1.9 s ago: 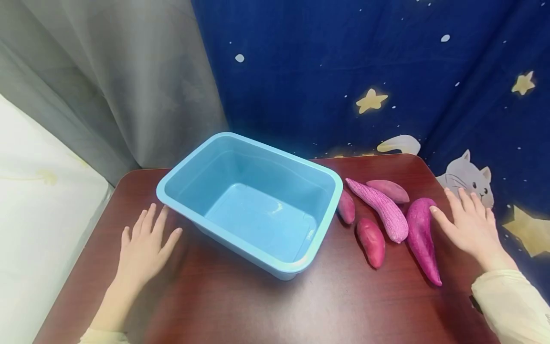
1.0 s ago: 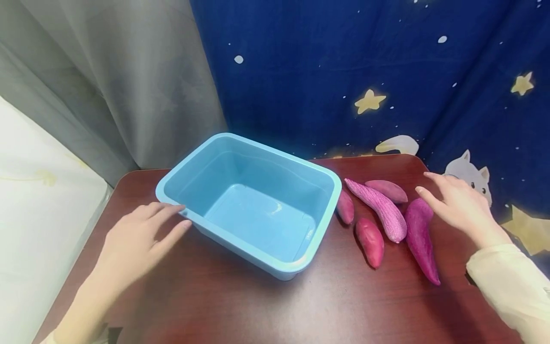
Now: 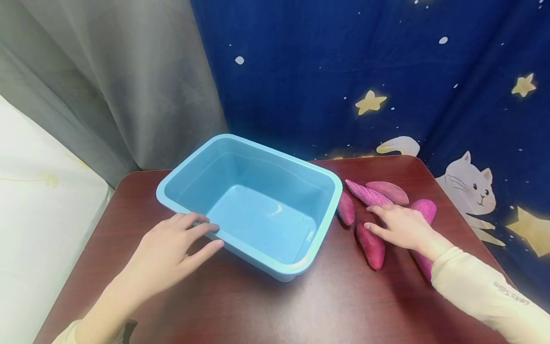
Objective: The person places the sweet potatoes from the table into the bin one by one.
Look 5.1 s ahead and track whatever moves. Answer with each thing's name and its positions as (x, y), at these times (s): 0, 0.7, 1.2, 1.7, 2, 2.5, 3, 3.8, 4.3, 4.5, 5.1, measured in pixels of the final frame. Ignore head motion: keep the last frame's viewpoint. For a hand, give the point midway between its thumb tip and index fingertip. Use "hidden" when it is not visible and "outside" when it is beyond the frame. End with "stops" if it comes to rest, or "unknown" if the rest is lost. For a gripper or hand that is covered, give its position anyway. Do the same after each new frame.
reddish sweet potato: (370, 243) (370, 243) (369, 243) (367, 242) (367, 241) (370, 239) (377, 236) (392, 227) (398, 217) (399, 214) (399, 198)
right hand: (363, 219) (359, 233) (356, 238) (354, 238) (355, 239) (357, 239) (363, 235) (377, 225) (384, 214) (384, 211) (384, 194)

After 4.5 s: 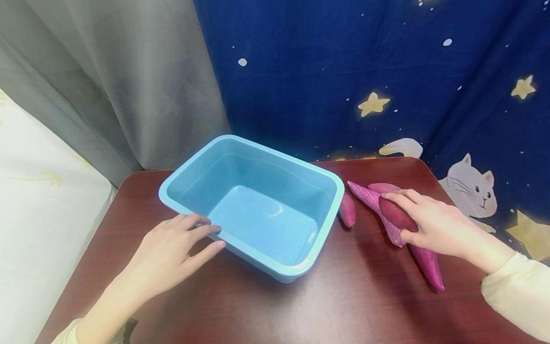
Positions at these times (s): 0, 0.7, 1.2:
reddish sweet potato: (402, 217) (402, 201) (391, 192)
right hand: (387, 214) (387, 197) (376, 191)

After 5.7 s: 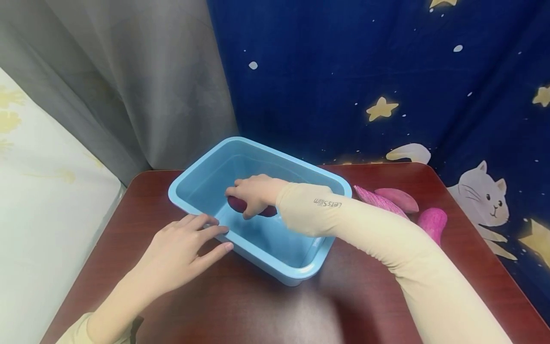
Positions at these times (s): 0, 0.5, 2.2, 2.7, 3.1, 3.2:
reddish sweet potato: (250, 205) (251, 213) (273, 246) stops

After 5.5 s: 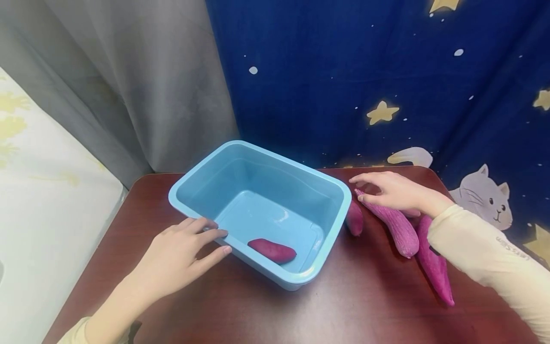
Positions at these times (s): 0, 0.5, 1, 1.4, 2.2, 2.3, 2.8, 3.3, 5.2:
dark purple sweet potato: (354, 219) (354, 219) (354, 219) (354, 219) (354, 220) (354, 219) (354, 218) (354, 216) (370, 213)

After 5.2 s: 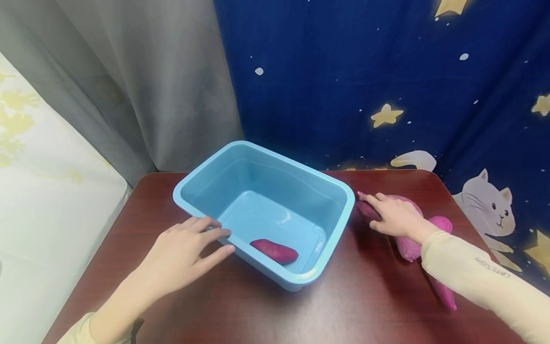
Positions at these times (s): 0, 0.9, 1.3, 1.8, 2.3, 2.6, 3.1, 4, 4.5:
dark purple sweet potato: (373, 214) (381, 218) (384, 217) (387, 219) (389, 217) (392, 215) (397, 214) (403, 206) (402, 200)
right hand: (361, 209) (370, 215) (373, 217) (375, 218) (377, 216) (380, 213) (385, 212) (391, 204) (390, 199)

